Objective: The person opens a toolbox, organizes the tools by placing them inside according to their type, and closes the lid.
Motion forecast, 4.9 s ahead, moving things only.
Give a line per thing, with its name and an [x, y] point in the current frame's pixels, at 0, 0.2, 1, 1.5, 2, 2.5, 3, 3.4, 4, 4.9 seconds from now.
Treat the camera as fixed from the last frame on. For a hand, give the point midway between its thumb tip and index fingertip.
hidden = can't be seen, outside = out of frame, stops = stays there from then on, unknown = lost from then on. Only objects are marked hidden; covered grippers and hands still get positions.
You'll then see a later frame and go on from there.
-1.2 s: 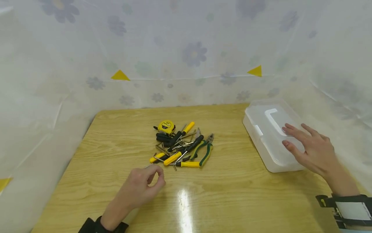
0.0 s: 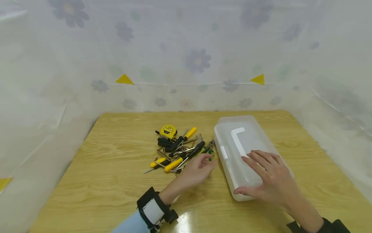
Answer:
white plastic toolbox with clear lid: [249, 155] [249, 155] [249, 155] [249, 154] [250, 155] [249, 155] [249, 155] [250, 152] [256, 147] [256, 149]
left hand: [217, 158] [219, 155] [225, 152] [225, 150] [222, 152] [216, 157] [220, 158] [228, 155] [233, 153] [230, 151]
right hand: [242, 174] [242, 175] [241, 174] [242, 173] [241, 173] [242, 173] [241, 173] [245, 165] [245, 161] [267, 148]

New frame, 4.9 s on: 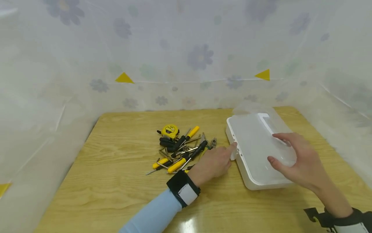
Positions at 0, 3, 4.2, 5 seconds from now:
left hand: [235, 151] [222, 157] [154, 180] [134, 173]
right hand: [274, 148] [365, 152] [279, 162] [237, 141]

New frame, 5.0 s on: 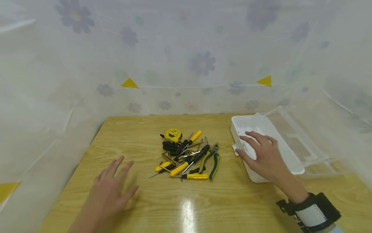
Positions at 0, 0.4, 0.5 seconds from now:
left hand: [137, 174] [122, 165] [120, 166]
right hand: [239, 145] [185, 148] [179, 144]

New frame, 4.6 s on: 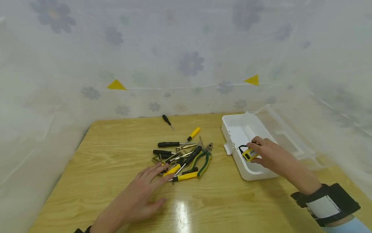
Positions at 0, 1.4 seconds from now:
yellow tape measure: [251, 154] [244, 145]
left hand: [172, 187] [174, 126]
right hand: [252, 155] [233, 170]

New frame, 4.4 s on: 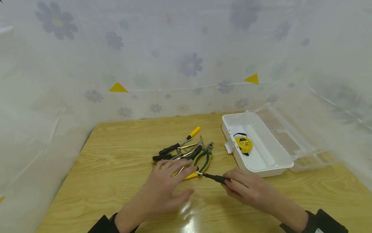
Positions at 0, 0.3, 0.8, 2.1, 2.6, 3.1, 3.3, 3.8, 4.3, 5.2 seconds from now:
small black screwdriver: [214, 177] [238, 152] [278, 140] [297, 143] stops
yellow-handled screwdriver: [191, 175] [191, 175] [191, 175] [191, 175] [180, 179] [185, 188] [187, 175] [251, 139] [284, 143] [286, 135]
left hand: [196, 181] [160, 176] [146, 180] [143, 180] [129, 179] [129, 179] [128, 180] [139, 181] [173, 195] [176, 198]
right hand: [227, 186] [253, 165] [285, 150] [219, 161] [187, 180] [189, 181] [194, 175] [251, 141] [287, 147] [282, 148]

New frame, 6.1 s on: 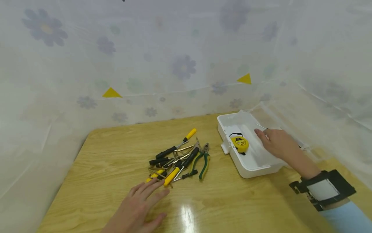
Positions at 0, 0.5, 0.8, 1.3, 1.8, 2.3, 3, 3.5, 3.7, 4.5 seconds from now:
small black screwdriver: [187, 175] [187, 175] [187, 175] [186, 181] [201, 191] [203, 186] [206, 179] [239, 140] [258, 133] [266, 127]
left hand: [171, 202] [163, 196] [136, 182] [125, 184] [124, 185] [126, 186] [124, 187] [138, 189] [152, 191] [174, 200]
right hand: [261, 136] [245, 136] [205, 173] [188, 189] [202, 193] [201, 205] [212, 183] [245, 149] [262, 142] [273, 137]

